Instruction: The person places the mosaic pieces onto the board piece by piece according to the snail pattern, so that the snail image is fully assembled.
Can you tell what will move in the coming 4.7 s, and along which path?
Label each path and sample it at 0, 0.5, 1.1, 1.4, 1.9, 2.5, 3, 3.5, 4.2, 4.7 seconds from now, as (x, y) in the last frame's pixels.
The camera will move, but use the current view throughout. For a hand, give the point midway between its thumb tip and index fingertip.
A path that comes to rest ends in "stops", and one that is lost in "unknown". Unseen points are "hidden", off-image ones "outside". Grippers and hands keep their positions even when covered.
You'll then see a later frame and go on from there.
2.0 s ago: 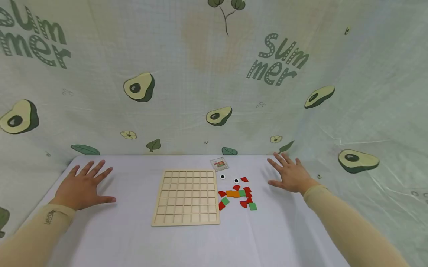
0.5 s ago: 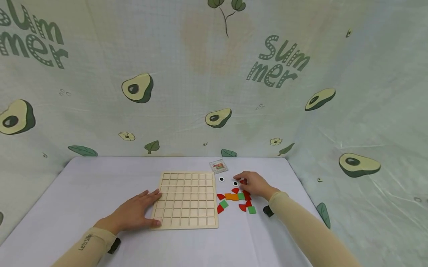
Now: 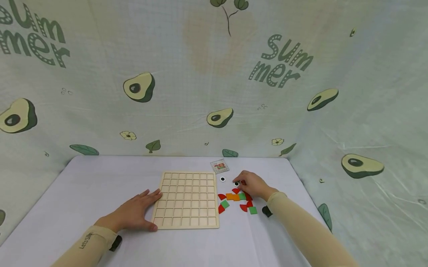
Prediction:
round black-and-white eye piece: (237, 184) (239, 183) (228, 181) (213, 178) (194, 180) (178, 181) (174, 182) stops
right hand: (236, 188) (239, 187) (227, 185) (212, 182) (193, 182) (175, 184) (172, 184) (174, 182) (214, 176) (228, 181)

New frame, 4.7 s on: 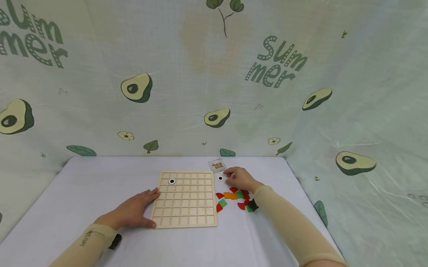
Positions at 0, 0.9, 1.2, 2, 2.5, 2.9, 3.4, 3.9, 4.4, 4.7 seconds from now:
round black-and-white eye piece: (220, 178) (220, 179) (221, 177) (219, 180) (211, 179) (198, 178) (182, 180) stops
right hand: (225, 180) (220, 182) (221, 181) (220, 183) (210, 182) (197, 181) (181, 183) (179, 183) (181, 182) (182, 181)

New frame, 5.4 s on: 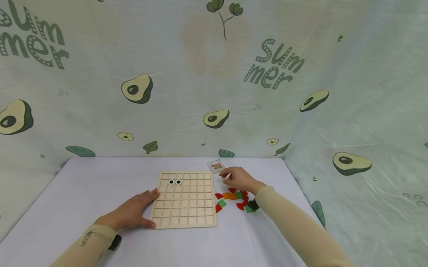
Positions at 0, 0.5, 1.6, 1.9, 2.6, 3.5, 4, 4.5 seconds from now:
right hand: (222, 181) (239, 189) (237, 184) (237, 185) (237, 186) (236, 187) (236, 187) (232, 183)

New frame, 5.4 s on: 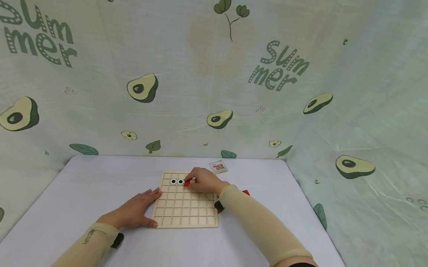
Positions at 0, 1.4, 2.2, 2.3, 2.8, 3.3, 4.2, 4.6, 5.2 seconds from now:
red quarter-circle piece: (187, 184) (172, 189) stops
right hand: (187, 185) (172, 190) (208, 186) (219, 187) (247, 195) (247, 195) (248, 196) (247, 196) (248, 191)

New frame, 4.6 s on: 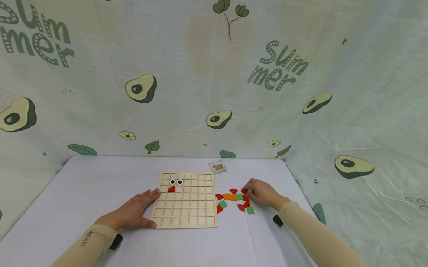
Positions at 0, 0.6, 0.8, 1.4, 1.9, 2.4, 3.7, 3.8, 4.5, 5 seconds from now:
red quarter-circle piece: (244, 191) (245, 188) (245, 188) (244, 188) (244, 188) (244, 186) (189, 183) (185, 185) (178, 189) (179, 189)
right hand: (246, 196) (247, 191) (245, 193) (244, 193) (244, 193) (244, 192) (187, 188) (183, 189) (178, 191) (187, 190)

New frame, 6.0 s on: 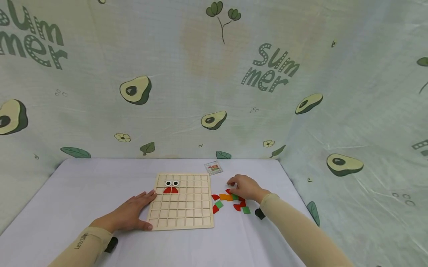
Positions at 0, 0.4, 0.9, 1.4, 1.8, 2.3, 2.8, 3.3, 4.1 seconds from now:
red quarter-circle piece: (229, 191) (228, 190) (228, 189) (227, 188) (226, 188) (226, 188) (226, 188) (223, 186) (190, 187)
right hand: (229, 191) (229, 191) (230, 192) (227, 191) (228, 191) (227, 191) (227, 191) (224, 189) (190, 190)

